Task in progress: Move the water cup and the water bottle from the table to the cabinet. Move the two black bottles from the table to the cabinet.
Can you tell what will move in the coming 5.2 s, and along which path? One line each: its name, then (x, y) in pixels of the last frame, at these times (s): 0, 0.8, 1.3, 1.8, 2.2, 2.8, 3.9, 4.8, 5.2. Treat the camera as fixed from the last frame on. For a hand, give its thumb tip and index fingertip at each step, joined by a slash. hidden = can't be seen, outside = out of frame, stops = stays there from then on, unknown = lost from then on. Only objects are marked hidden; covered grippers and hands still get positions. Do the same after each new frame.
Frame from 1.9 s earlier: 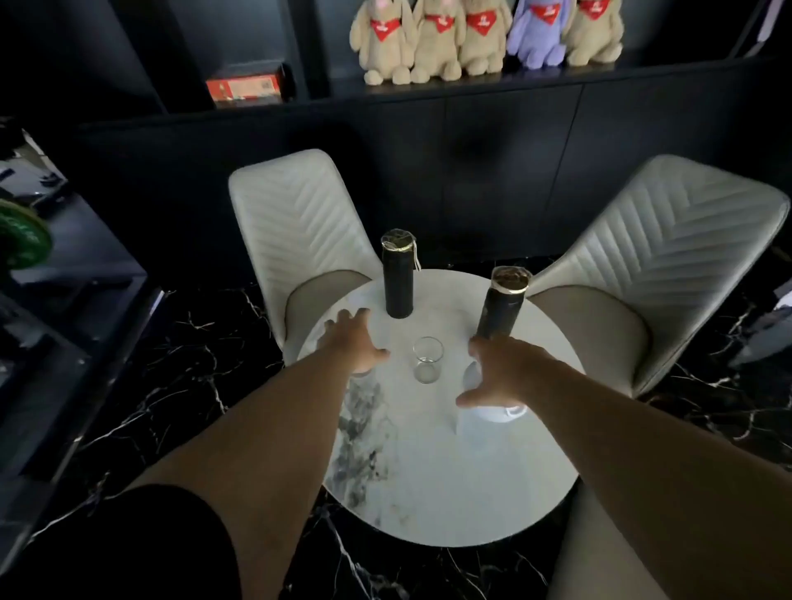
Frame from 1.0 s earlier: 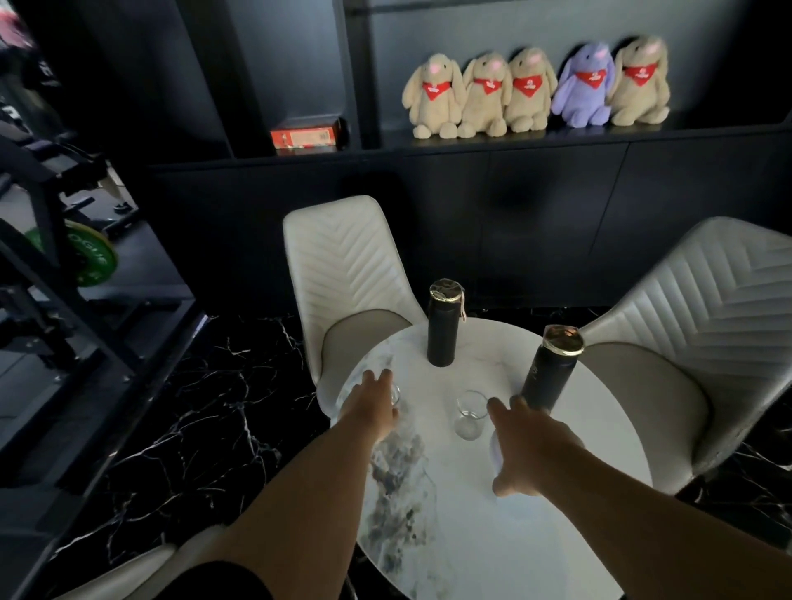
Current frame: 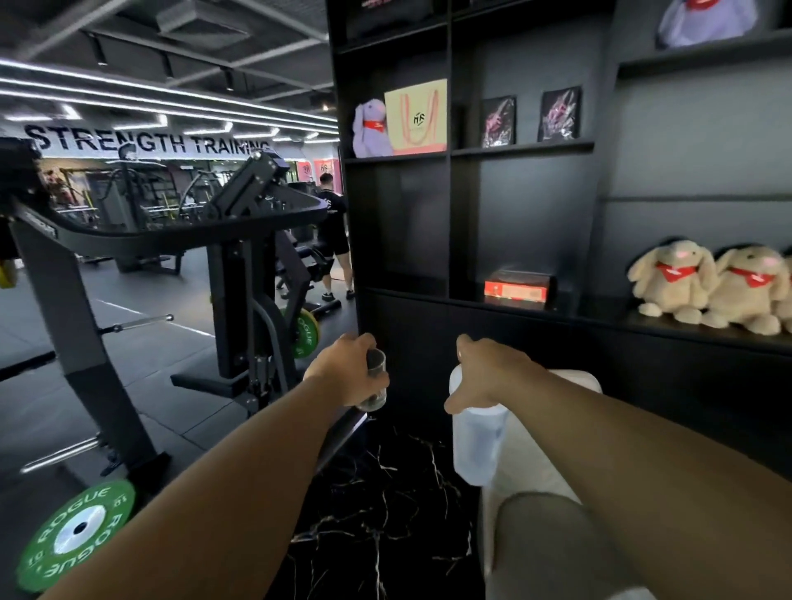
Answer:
small clear glass: (372, 380) (344, 283) (370, 268) (396, 274) (399, 275) (399, 278) hidden hidden hidden
translucent white shaker bottle: (478, 435) (400, 304) (415, 269) (422, 269) (429, 273) stops
left hand: (383, 372)/(371, 351) (352, 272)/(344, 261) (375, 261)/(368, 253) (397, 268)/(395, 259) (400, 269)/(398, 260) (401, 274)/(395, 261) (496, 240)/(499, 242) (738, 483)/(790, 487) outside
right hand: (446, 406)/(459, 350) (384, 288)/(393, 267) (403, 259)/(411, 244) (413, 259)/(424, 244) (419, 262)/(431, 246) (420, 259)/(431, 243) (519, 244)/(539, 243) outside outside

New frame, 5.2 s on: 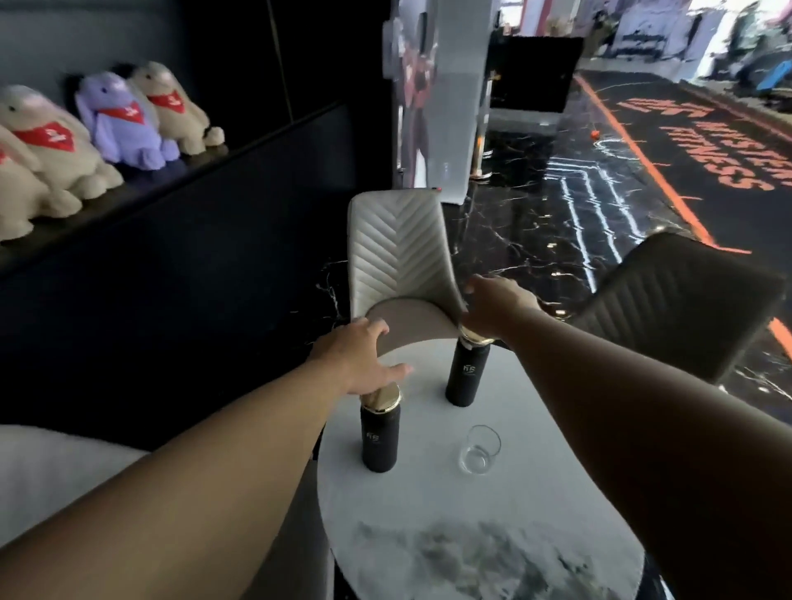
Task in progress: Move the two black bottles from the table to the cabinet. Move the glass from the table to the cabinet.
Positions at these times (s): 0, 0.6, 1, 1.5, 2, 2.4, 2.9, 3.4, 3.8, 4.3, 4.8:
black bottle with gold lid: (380, 429) (382, 424) (149, 450) hidden hidden hidden hidden hidden hidden hidden hidden
black bottle with gold lid: (468, 367) (468, 366) (314, 325) hidden hidden hidden hidden hidden hidden hidden hidden
left hand: (416, 372)/(387, 335) (397, 413)/(372, 388) (139, 427)/(71, 402) unknown
right hand: (454, 318)/(463, 294) (457, 354)/(454, 327) (265, 310)/(262, 272) unknown

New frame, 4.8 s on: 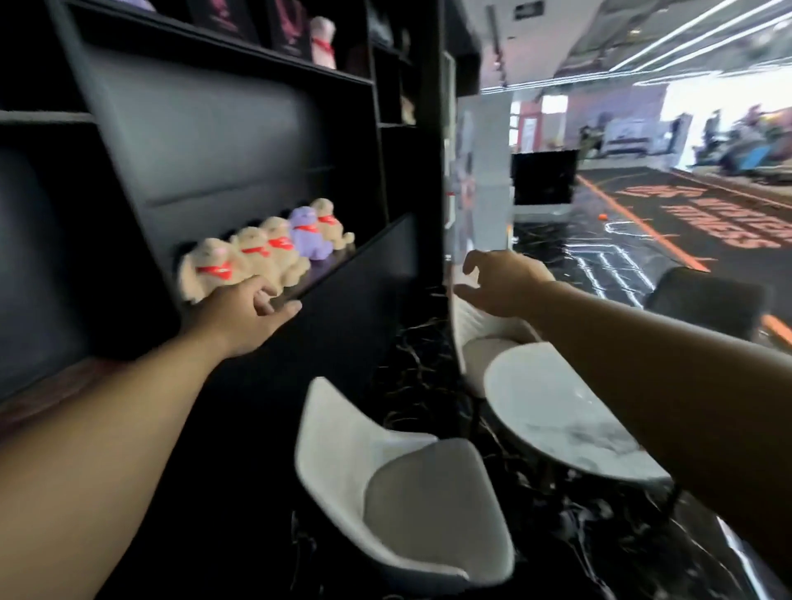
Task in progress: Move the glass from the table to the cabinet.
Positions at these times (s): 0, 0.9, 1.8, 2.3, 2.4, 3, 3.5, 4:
small clear glass: hidden (593, 363) (555, 326) (438, 288) (409, 295) outside outside outside
left hand: (311, 302)/(290, 301) (556, 325)/(537, 331) (540, 309)/(550, 323) (409, 276)/(424, 295) (369, 284)/(385, 306) outside outside outside
right hand: (460, 287)/(472, 274) (590, 349)/(592, 335) (559, 326)/(543, 315) (449, 291)/(432, 279) (411, 300)/(398, 286) outside outside outside

